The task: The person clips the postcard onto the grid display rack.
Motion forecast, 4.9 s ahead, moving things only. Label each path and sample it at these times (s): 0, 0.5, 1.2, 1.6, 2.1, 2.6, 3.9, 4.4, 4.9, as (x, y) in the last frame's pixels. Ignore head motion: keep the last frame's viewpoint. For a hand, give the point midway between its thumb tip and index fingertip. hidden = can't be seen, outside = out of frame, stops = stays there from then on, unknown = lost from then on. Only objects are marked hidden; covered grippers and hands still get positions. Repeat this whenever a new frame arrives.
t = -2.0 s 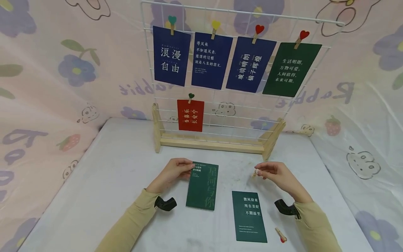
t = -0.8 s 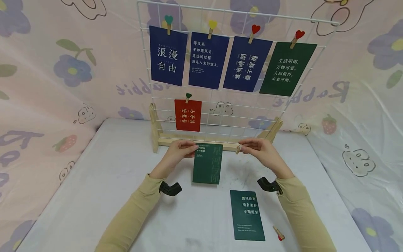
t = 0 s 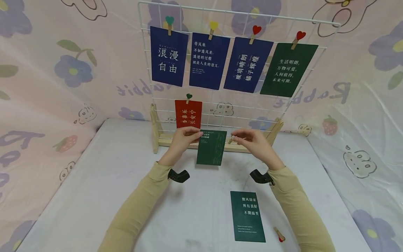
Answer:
dark green postcard with small text: (212, 148) (215, 138) (218, 132) (219, 128) (221, 122) (222, 119) stops
wooden clip with pale heart: (231, 139) (228, 134) (228, 126) (232, 119) (235, 109) (233, 104) (229, 104) stops
left hand: (203, 133) (207, 124) (210, 118) (211, 114) (214, 108) (215, 106) (217, 105) (216, 105) (212, 109)
right hand: (235, 137) (233, 131) (234, 123) (237, 115) (239, 104) (238, 99) (233, 99) (232, 98) (244, 101)

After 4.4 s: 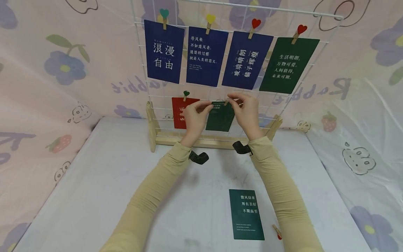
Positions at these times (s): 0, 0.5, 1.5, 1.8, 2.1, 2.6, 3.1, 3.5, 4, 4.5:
left hand: (214, 103) (210, 107) (218, 139) (221, 149) (223, 160) (224, 168) (226, 173) (228, 176) (228, 179) (229, 181)
right hand: (230, 96) (242, 98) (259, 136) (270, 147) (276, 159) (282, 174) (282, 180) (278, 184) (274, 187) (275, 188)

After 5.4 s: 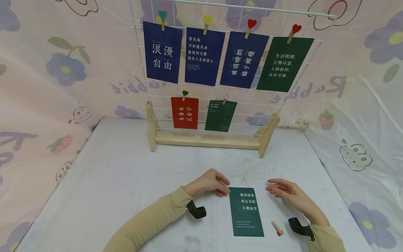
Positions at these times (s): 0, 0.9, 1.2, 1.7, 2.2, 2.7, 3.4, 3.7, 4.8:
teal postcard with three lines of white text: (246, 211) (246, 212) (246, 211) (246, 212) (246, 212) (246, 211) (240, 194) stops
left hand: (232, 190) (234, 193) (233, 192) (232, 193) (232, 193) (232, 192) (226, 176) stops
right hand: (273, 187) (272, 187) (272, 186) (272, 187) (272, 187) (272, 187) (279, 204) (283, 213) (281, 226)

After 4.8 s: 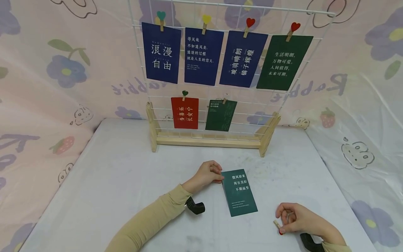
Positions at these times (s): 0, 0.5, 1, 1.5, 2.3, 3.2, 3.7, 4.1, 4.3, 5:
teal postcard with three lines of white text: (239, 193) (240, 192) (239, 191) (239, 191) (238, 189) (233, 181) (232, 165) (233, 155) (235, 150) (240, 136)
wooden clip with red heart: (278, 228) (275, 216) (272, 197) (268, 194) (265, 191) (265, 190) (262, 174) (260, 161) (258, 155) (256, 134)
left hand: (225, 176) (225, 175) (225, 174) (225, 175) (225, 173) (224, 163) (222, 148) (224, 139) (226, 135) (233, 123)
right hand: (283, 225) (281, 220) (275, 199) (272, 196) (269, 191) (269, 190) (266, 174) (264, 159) (263, 155) (262, 132)

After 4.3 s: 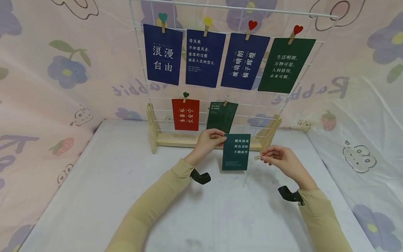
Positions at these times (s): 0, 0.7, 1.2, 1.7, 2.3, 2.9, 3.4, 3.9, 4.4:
teal postcard with three lines of white text: (236, 152) (240, 138) (242, 131) (247, 127) (249, 122) (251, 121) stops
wooden clip with red heart: (259, 157) (257, 136) (258, 123) (261, 116) (264, 110) (264, 107) (262, 106) stops
left hand: (227, 137) (234, 125) (236, 118) (242, 114) (245, 110) (246, 108) (249, 107) stops
right hand: (264, 157) (263, 135) (265, 120) (269, 113) (271, 106) (272, 103) (270, 102) (269, 103) (266, 102)

